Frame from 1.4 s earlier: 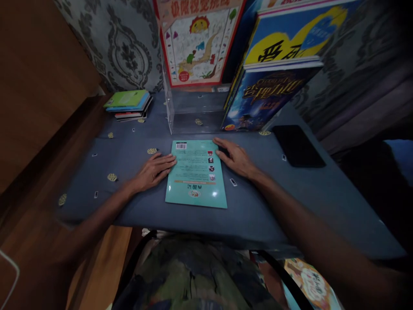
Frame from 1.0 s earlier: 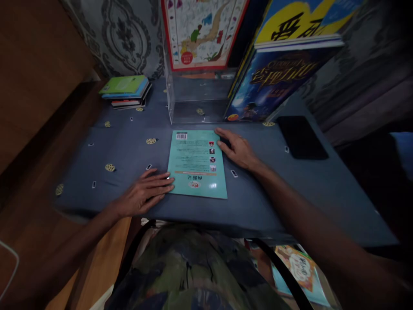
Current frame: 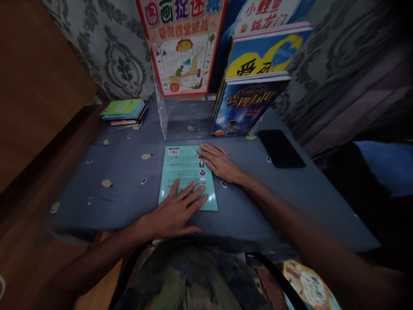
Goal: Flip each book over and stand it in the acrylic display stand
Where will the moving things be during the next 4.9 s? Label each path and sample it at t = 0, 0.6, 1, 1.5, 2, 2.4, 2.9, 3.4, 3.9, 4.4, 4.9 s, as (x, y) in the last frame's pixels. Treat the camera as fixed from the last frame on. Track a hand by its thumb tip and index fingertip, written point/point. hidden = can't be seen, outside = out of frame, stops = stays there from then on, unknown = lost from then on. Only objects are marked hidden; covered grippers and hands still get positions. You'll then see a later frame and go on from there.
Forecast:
teal Journey to the West paperback: (187, 176) (180, 218) (180, 214) (196, 161) (192, 168) stops
left hand: (201, 232)/(209, 198) (180, 261)/(197, 251) (175, 244)/(162, 217) (161, 131)/(153, 115) (169, 161)/(167, 156) (171, 161)/(174, 155) (171, 157)/(174, 146) (171, 156)/(170, 139) (170, 156)/(171, 141) (176, 155)/(180, 148) (203, 156)/(212, 149)
right hand: (204, 161)/(195, 153) (211, 219)/(199, 192) (213, 212)/(200, 195) (214, 183)/(203, 179) (211, 171)/(213, 185) (208, 175)/(221, 185) (176, 166)/(170, 160) (178, 159)/(172, 151) (202, 152)/(197, 146) (213, 139)/(206, 135) (215, 136)/(206, 134)

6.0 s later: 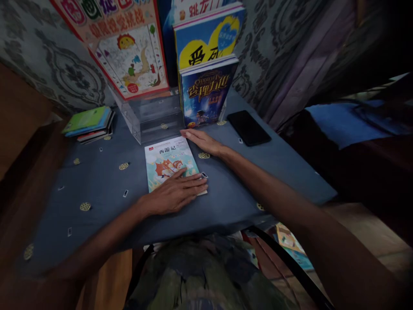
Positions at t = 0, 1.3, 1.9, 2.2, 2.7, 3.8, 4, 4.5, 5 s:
teal Journey to the West paperback: (173, 166) (172, 169) (172, 169) (172, 168) (173, 169) (175, 171) (173, 168) (165, 174) (166, 173)
left hand: (194, 196)/(209, 188) (142, 211)/(153, 198) (191, 219)/(200, 201) (210, 209)/(215, 193) (164, 165)/(163, 153) unknown
right hand: (184, 133)/(177, 132) (179, 151)/(174, 143) (179, 150)/(174, 143) (180, 150)/(174, 142) (173, 157)/(164, 150) (175, 151)/(174, 138) (176, 144)/(175, 133) (173, 157)/(168, 148) (177, 156)/(169, 149)

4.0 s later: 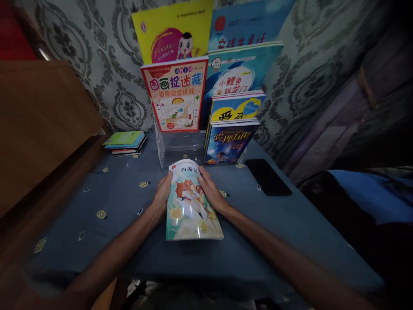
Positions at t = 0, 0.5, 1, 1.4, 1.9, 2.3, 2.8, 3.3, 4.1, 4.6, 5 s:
teal Journey to the West paperback: (190, 198) (181, 201) (181, 201) (162, 202) (156, 199) (157, 199) (158, 199) (152, 201) (154, 193) stops
left hand: (174, 170)/(180, 175) (165, 177)/(162, 172) (180, 187)/(177, 176) (178, 186)/(177, 178) (181, 196)/(178, 190) (180, 191)/(176, 193) (181, 193)/(177, 194) (170, 202)/(169, 191) (170, 225)/(172, 201) (166, 218)/(169, 209) (165, 216)/(170, 209)
right hand: (198, 177)/(197, 166) (191, 187)/(188, 177) (195, 187)/(188, 179) (187, 200)/(178, 190) (201, 181)/(195, 174) (201, 181)/(195, 173) (197, 187)/(188, 175) (186, 190)/(178, 182) (173, 177)/(169, 172) (174, 184)/(169, 178) (173, 200)/(170, 190)

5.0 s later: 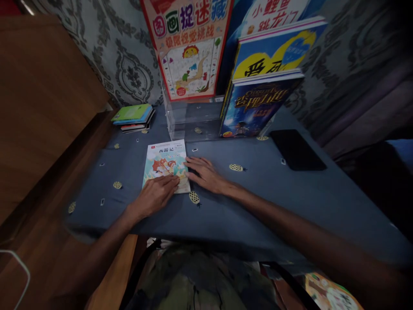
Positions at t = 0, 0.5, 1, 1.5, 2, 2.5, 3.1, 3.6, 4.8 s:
teal Journey to the West paperback: (166, 166) (166, 166) (167, 167) (165, 168) (166, 168) (164, 169) (164, 168) (165, 169) (194, 174)
left hand: (177, 188)/(182, 182) (179, 180)/(184, 170) (186, 152)/(187, 145) (161, 154)/(162, 147) (158, 154)/(159, 147) (158, 154)/(160, 147) (173, 178)/(175, 164) unknown
right hand: (185, 174)/(182, 164) (182, 190)/(182, 165) (183, 190)/(182, 165) (183, 190)/(182, 165) (177, 165)/(177, 147) (185, 191)/(173, 179) (185, 193)/(172, 180) (186, 178)/(181, 166) (228, 177)/(204, 172)

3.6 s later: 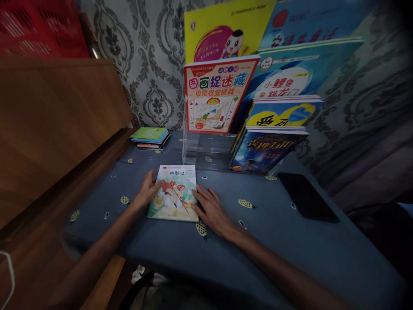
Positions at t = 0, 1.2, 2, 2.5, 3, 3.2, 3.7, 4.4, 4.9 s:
teal Journey to the West paperback: (174, 192) (203, 203) (203, 202) (202, 201) (205, 200) (204, 200) stops
right hand: (193, 205)/(190, 191) (237, 212)/(214, 202) (206, 186)/(203, 175) (219, 183)/(214, 171) (219, 183)/(214, 171) (216, 185)/(214, 172) (215, 188)/(212, 174) (195, 185)/(194, 174) (208, 196)/(210, 181)

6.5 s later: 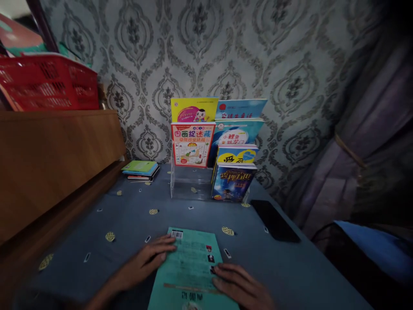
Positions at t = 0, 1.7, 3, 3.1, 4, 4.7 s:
teal Journey to the West paperback: (190, 268) (196, 178) (194, 138) (194, 137) (193, 144) (192, 145)
left hand: (166, 255)/(177, 248) (169, 165)/(178, 175) (172, 122)/(181, 130) (172, 120)/(180, 129) (176, 137)/(175, 121) (176, 140)/(173, 120)
right hand: (228, 302)/(211, 275) (224, 170)/(211, 179) (208, 131)/(211, 125) (210, 129)/(214, 118) (211, 137)/(205, 125) (207, 154)/(203, 150)

